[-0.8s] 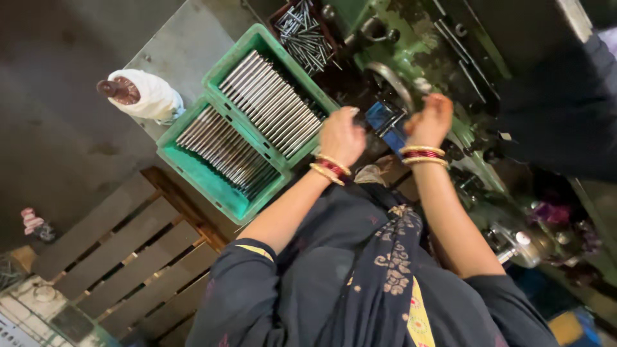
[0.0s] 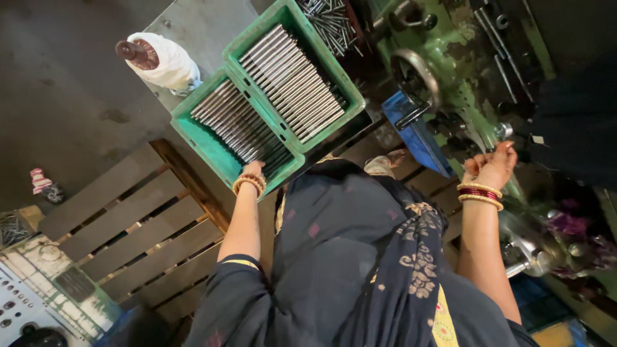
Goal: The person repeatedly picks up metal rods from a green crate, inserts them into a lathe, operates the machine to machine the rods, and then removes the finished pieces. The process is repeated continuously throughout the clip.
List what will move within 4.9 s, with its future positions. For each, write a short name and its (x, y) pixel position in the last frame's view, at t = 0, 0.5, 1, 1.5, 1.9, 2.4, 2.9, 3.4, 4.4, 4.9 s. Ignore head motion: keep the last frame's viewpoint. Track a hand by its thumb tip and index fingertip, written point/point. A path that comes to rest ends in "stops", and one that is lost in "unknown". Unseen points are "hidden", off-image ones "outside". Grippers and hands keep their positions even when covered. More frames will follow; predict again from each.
small metal ring clamp: (503, 130) (494, 118) (476, 67) (485, 66) (484, 67) (486, 76) (404, 42) (371, 45) (373, 79) (381, 75)
shiny steel rod: hidden hidden hidden hidden hidden hidden (296, 65) (359, 77) (328, 67) (325, 74)
left hand: (256, 179)/(258, 176) (267, 169)/(271, 164) (268, 162)/(273, 155) (274, 156)/(280, 149) (279, 148)/(286, 141) (275, 151)/(283, 143) (312, 58)/(307, 42) (371, 61)/(370, 33) (380, 83)/(368, 73) (376, 85)/(374, 75)
right hand: (510, 142)/(503, 145) (501, 120)/(499, 125) (473, 59)/(469, 69) (479, 54)/(473, 64) (482, 56)/(473, 67) (484, 64)/(471, 75) (418, 42)/(410, 56) (384, 49)/(373, 59) (371, 77)/(377, 102) (401, 52)/(396, 80)

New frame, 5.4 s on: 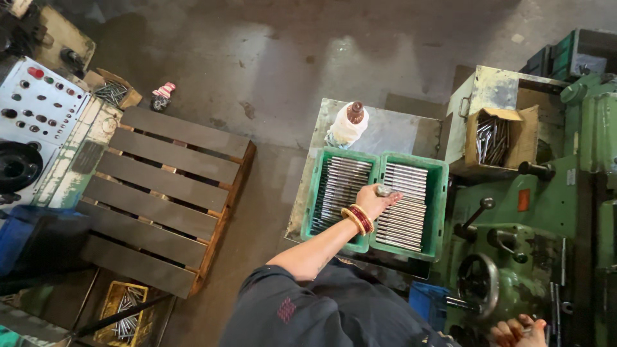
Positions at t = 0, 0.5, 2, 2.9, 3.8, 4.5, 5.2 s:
small metal ring clamp: (383, 190) (393, 190) (495, 345) outside outside outside outside
shiny steel rod: (385, 191) (396, 192) outside hidden outside outside outside
left hand: (403, 192)/(395, 196) (411, 191)/(403, 205) outside outside outside outside outside
right hand: (552, 317)/(522, 312) (531, 299)/(514, 301) outside outside outside outside outside

